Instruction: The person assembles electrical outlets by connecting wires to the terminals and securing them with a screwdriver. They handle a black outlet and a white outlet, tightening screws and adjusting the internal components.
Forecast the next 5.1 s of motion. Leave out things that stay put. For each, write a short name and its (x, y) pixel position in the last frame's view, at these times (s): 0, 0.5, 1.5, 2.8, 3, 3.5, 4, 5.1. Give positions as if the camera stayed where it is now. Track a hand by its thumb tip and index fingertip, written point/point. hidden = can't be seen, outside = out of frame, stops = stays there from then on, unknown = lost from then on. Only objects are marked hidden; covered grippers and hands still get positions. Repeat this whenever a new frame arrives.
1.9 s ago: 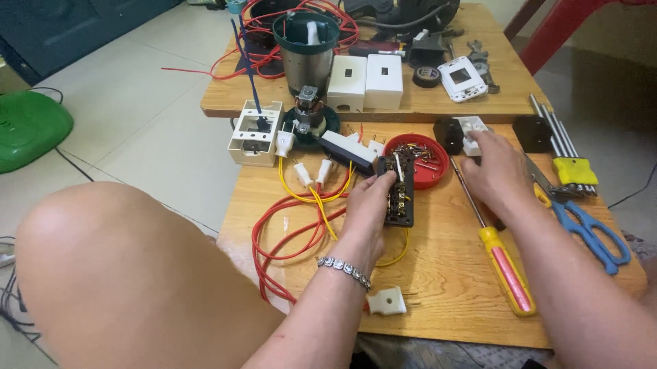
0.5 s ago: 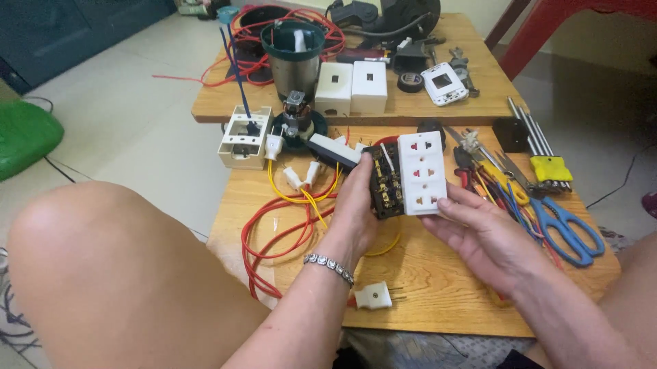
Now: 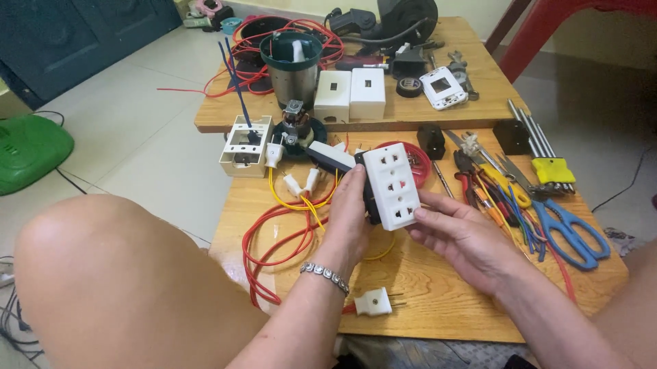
black outlet base: (370, 191) (369, 190) (369, 190) (375, 196) (368, 179) (332, 159) hidden (344, 172)
white three-socket outlet cover: (392, 186) (392, 184) (390, 187) (393, 185) (392, 180) (353, 161) (347, 174) (364, 180)
red round dish of screws: (416, 164) (416, 164) (416, 164) (416, 164) (416, 164) (399, 166) (412, 198) (398, 226)
left hand: (362, 159)/(365, 157) (359, 138)/(376, 156) (399, 172)/(382, 163) (370, 145)/(372, 167) (407, 178)/(380, 181) (364, 159)/(344, 161) (356, 167)/(337, 171) (362, 182)/(359, 178)
right hand: (418, 213)/(411, 192) (414, 210)/(410, 191) (409, 213)/(414, 194) (409, 209)/(402, 193) (407, 203)/(404, 190) (394, 160)/(386, 168) (456, 211)/(444, 214) (450, 196)/(451, 192)

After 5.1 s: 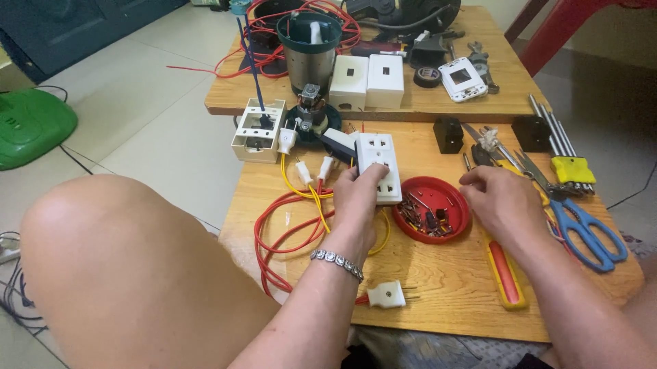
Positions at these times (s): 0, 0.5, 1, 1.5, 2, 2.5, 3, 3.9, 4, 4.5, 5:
black outlet base: (358, 159) (358, 157) (369, 158) (390, 163) (391, 164) (396, 165) (405, 163) (379, 155) (375, 156) (366, 158) (370, 158)
white three-socket outlet cover: (379, 168) (379, 168) (389, 170) (410, 178) (411, 179) (416, 181) (425, 182) (399, 169) stops
small metal screw: hidden hidden hidden (424, 159) (419, 166) (420, 170) (413, 165) (401, 155) (397, 155) stops
left hand: (378, 170)/(373, 166) (392, 165)/(367, 167) (398, 171)/(374, 167) (425, 186)/(401, 174) (427, 187)/(402, 176) (429, 190)/(403, 177) (439, 193)/(418, 177) (398, 171)/(398, 164) (396, 171)/(392, 165) (398, 156)/(377, 164) (399, 157)/(378, 163)
right hand: (467, 189)/(467, 185) (437, 211)/(432, 208) (438, 192)/(439, 190) (434, 163)/(432, 153) (426, 170)/(425, 163) (422, 176)/(424, 168) (429, 170)/(432, 161) (474, 200)/(468, 195) (468, 198)/(463, 194) (453, 205)/(449, 207) (455, 204)/(455, 208)

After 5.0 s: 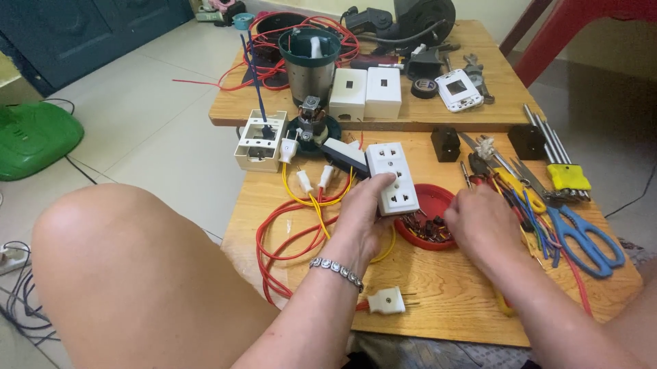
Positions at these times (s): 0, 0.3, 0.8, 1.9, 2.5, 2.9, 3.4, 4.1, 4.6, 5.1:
black outlet base: (369, 169) (370, 171) (379, 170) (387, 168) (385, 166) (382, 166) (380, 167) (365, 180) (365, 176) (364, 172)
white three-socket outlet cover: (392, 178) (393, 180) (400, 180) (410, 179) (407, 176) (405, 174) (400, 176) (383, 175) (386, 176) (377, 177)
yellow and red screwdriver: (502, 300) (502, 300) (502, 300) (502, 300) (502, 300) (502, 300) (502, 300) (502, 300) (491, 242) (504, 256)
small metal screw: (391, 165) (393, 167) (403, 167) (412, 165) (408, 163) (406, 160) (406, 166) (382, 163) (385, 162) (379, 164)
left hand: (397, 168)/(377, 174) (402, 170)/(378, 174) (415, 177)/(389, 172) (420, 175)/(400, 174) (417, 171)/(394, 170) (413, 167)/(392, 168) (416, 175)/(391, 171) (372, 173)/(377, 168) (388, 183)/(373, 163) (387, 178)/(364, 163)
right hand: (453, 213)/(453, 217) (433, 187)/(429, 182) (417, 198)/(412, 192) (414, 180)/(414, 177) (409, 184)/(413, 176) (409, 183)/(422, 170) (413, 194)/(414, 190) (466, 238)/(494, 227) (484, 258)/(496, 237) (490, 276)/(501, 245)

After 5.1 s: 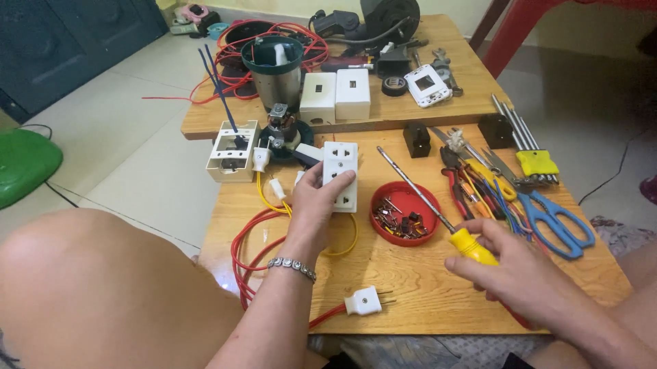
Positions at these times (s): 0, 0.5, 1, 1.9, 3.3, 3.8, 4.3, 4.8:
yellow and red screwdriver: (465, 243) (456, 252) (457, 253) (460, 253) (460, 256) (460, 256) (458, 256) (455, 258)
small metal screw: (341, 164) (346, 174) (350, 179) (349, 176) hidden hidden hidden hidden
left hand: (347, 176)/(328, 164) (349, 189)/(328, 168) (351, 191)/(331, 169) (349, 191)/(328, 177) (352, 191)/(331, 179) (352, 193)/(332, 179) (353, 194)/(331, 178) (350, 193)/(336, 180)
right hand: (451, 264)/(464, 232) (453, 269)/(455, 256) (459, 267)/(462, 258) (463, 266)/(466, 258) (463, 272)/(466, 262) (461, 270)/(468, 259) (460, 270)/(462, 261) (467, 259)/(457, 256)

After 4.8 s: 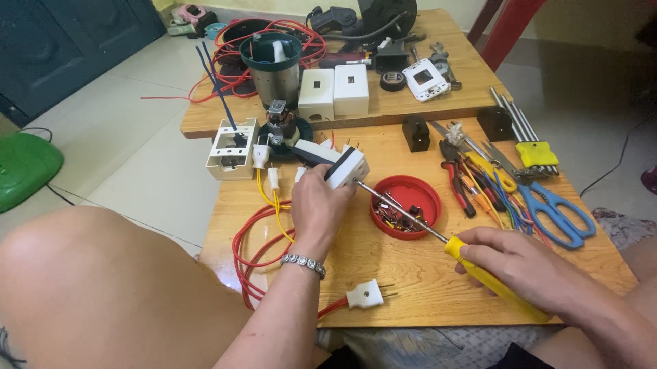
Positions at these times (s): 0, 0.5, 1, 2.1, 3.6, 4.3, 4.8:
yellow and red screwdriver: (457, 248) (453, 254) (453, 253) (449, 249) (451, 252) (441, 257) (441, 256)
right hand: (469, 251)/(459, 248) (462, 252)/(452, 275) (463, 252)/(454, 268) (460, 264)/(446, 260) (465, 266)/(459, 269) (456, 280)/(444, 272) (466, 259)/(446, 274)

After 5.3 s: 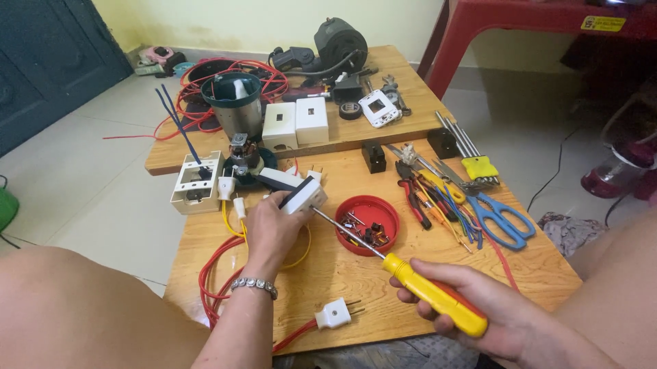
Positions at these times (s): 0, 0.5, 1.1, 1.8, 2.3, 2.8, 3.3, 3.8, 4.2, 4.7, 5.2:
black outlet base: (296, 193) (294, 191) (294, 189) (296, 184) (298, 181) stops
white three-socket outlet cover: (306, 198) (306, 196) (305, 193) (308, 190) (309, 188) stops
left hand: (310, 211)/(292, 198) (309, 212)/(292, 197) (311, 213)/(293, 194) (311, 210)/(298, 186) (311, 207)/(299, 186) (313, 206)/(299, 185) stops
right hand: (418, 262)/(396, 282) (404, 290)/(401, 287) (410, 280)/(401, 286) (421, 270)/(399, 296) (432, 264)/(399, 283) (431, 268)/(398, 285) (437, 258)/(396, 276) (429, 269)/(398, 287) (407, 287)/(405, 277) (403, 282)/(402, 276) (399, 288)/(393, 281)

